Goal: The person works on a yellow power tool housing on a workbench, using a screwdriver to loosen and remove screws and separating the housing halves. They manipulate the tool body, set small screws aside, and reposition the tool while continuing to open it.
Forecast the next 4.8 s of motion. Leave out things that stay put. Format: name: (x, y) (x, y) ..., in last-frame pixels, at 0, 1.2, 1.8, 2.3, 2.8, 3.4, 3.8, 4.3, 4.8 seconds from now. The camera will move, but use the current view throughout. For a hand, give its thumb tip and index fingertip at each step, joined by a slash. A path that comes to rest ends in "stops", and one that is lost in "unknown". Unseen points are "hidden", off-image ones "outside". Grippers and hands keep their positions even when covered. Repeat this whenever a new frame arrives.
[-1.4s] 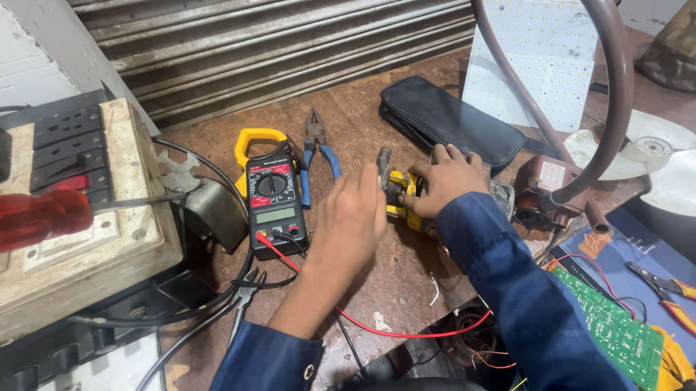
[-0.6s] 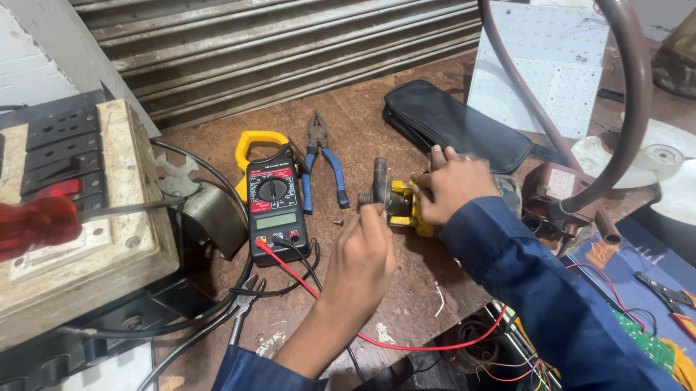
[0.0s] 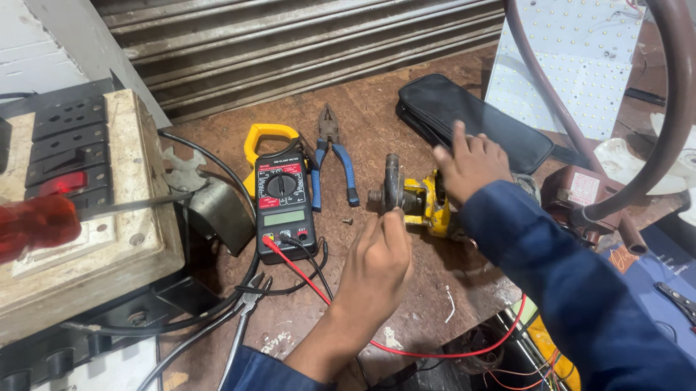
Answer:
yellow pump motor housing: (437, 203) (442, 201) (445, 199) (442, 197) (445, 197) (438, 196) (442, 197) (442, 194) (446, 191)
silver open-end wrench: (395, 211) (406, 227) (416, 247) (398, 216) (392, 213) (368, 237) (388, 262) stops
left hand: (401, 237)/(399, 222) (405, 257)/(406, 235) (415, 288)/(415, 281) (392, 259)/(396, 222) (394, 244)/(386, 213) (404, 273)/(398, 243) (406, 229)/(409, 196) (400, 222)/(407, 196) (401, 213)/(408, 199)
right hand: (435, 143)/(457, 115) (436, 149)/(449, 151) (443, 146)/(459, 155) (447, 161)/(428, 157) (427, 165)/(435, 162) (435, 153)/(444, 152) (463, 127)/(472, 135) (470, 147)/(473, 162) (465, 180)/(469, 151)

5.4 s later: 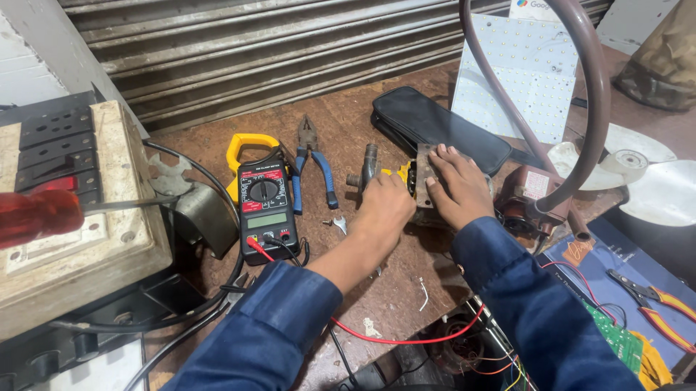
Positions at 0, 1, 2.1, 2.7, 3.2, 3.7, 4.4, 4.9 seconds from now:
left hand: (388, 210)/(386, 201) (376, 200)/(380, 187) (378, 213)/(384, 197) (378, 206)/(383, 198) (372, 211)/(379, 200) (370, 210)/(377, 191) (367, 207)/(377, 187) (373, 208)/(381, 189)

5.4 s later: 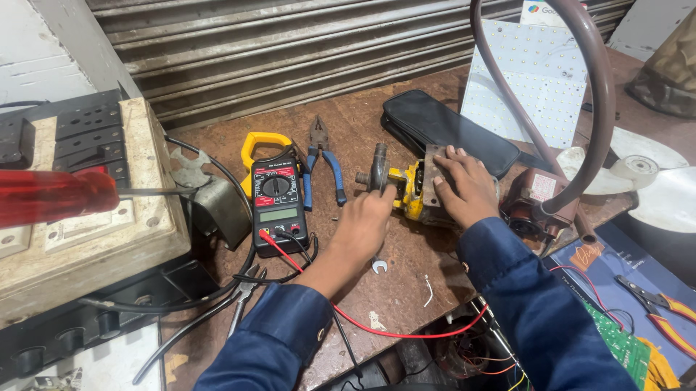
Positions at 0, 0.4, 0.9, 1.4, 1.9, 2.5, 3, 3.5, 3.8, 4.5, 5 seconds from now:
left hand: (379, 210)/(387, 195) (373, 213)/(387, 182) (376, 211)/(385, 187) (380, 213)/(386, 191) (376, 207)/(384, 192) (375, 211)/(384, 196) (380, 201)/(386, 191) (378, 201)/(386, 190) (379, 201)/(386, 185) (389, 200)/(396, 182) (385, 195)/(390, 184)

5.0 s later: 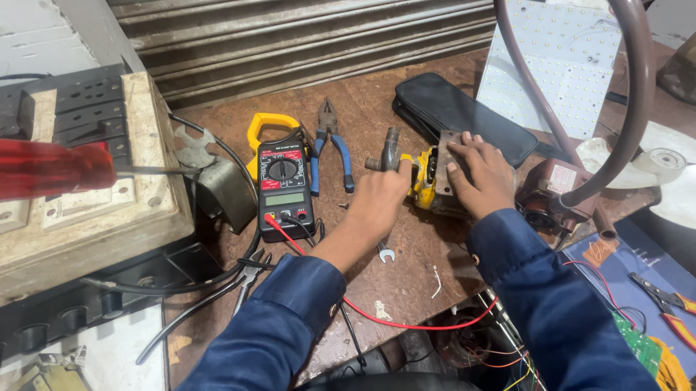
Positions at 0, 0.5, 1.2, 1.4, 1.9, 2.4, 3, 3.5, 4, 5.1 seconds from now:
yellow pump motor housing: (436, 178) (436, 180) (435, 179) (435, 179) (434, 177) (435, 186) (442, 190) (457, 240) (465, 225) (469, 202)
silver open-end wrench: (384, 250) (384, 250) (384, 250) (384, 250) (384, 250) (384, 250) (384, 250) (384, 250) (384, 250) (369, 225)
left hand: (393, 183)/(399, 172) (394, 196)/(399, 176) (360, 212)/(364, 196) (335, 213)/(338, 204) (340, 212)/(349, 193) (391, 205)/(378, 141) (394, 210)/(384, 143) (406, 247)/(398, 187) (428, 227)/(405, 173) (408, 256)/(373, 241)
right hand: (452, 168)/(453, 146) (451, 169)/(453, 147) (452, 168)/(454, 147) (452, 168)/(454, 145) (430, 207)/(451, 140) (459, 202)/(445, 143) (477, 217)/(460, 160) (475, 220)/(471, 212) (489, 195)/(479, 187) (447, 234)/(474, 153)

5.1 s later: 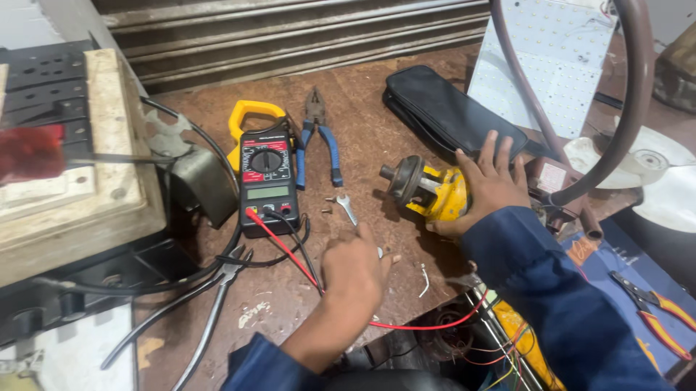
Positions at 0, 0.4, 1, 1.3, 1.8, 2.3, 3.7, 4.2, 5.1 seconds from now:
yellow pump motor housing: (457, 199) (455, 197) (445, 200) (444, 199) (444, 201) (442, 198) stops
silver open-end wrench: (356, 220) (371, 218) (366, 218) (369, 208) (393, 200) (391, 195) (411, 181) (408, 193) hidden
left hand: (394, 252)/(359, 237) (373, 257)/(357, 236) (369, 249)/(357, 236) (363, 227)/(353, 213) (390, 206)/(383, 204) (384, 202)/(381, 195) (402, 195)/(402, 188) (421, 185)/(425, 200) (409, 196)/(409, 222)
right hand: (433, 231)/(463, 149) (427, 214)/(457, 160) (417, 202)/(439, 167) (418, 202)/(440, 169) (417, 197)/(426, 178) (410, 187)/(422, 173) (411, 185)/(415, 173) (418, 194)/(417, 175) (413, 204)/(406, 176)

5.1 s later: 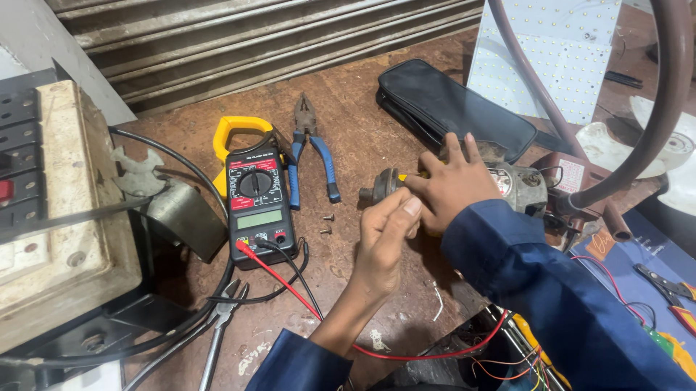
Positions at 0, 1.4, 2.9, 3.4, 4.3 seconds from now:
yellow pump motor housing: (446, 195) (467, 199) (447, 190) stops
left hand: (413, 203)/(415, 230) (492, 240)/(472, 265) (437, 268)/(421, 244) (400, 245)/(399, 187) (396, 215)/(401, 200)
right hand: (417, 205)/(408, 176) (470, 144)/(470, 146) (476, 132)/(484, 140) stops

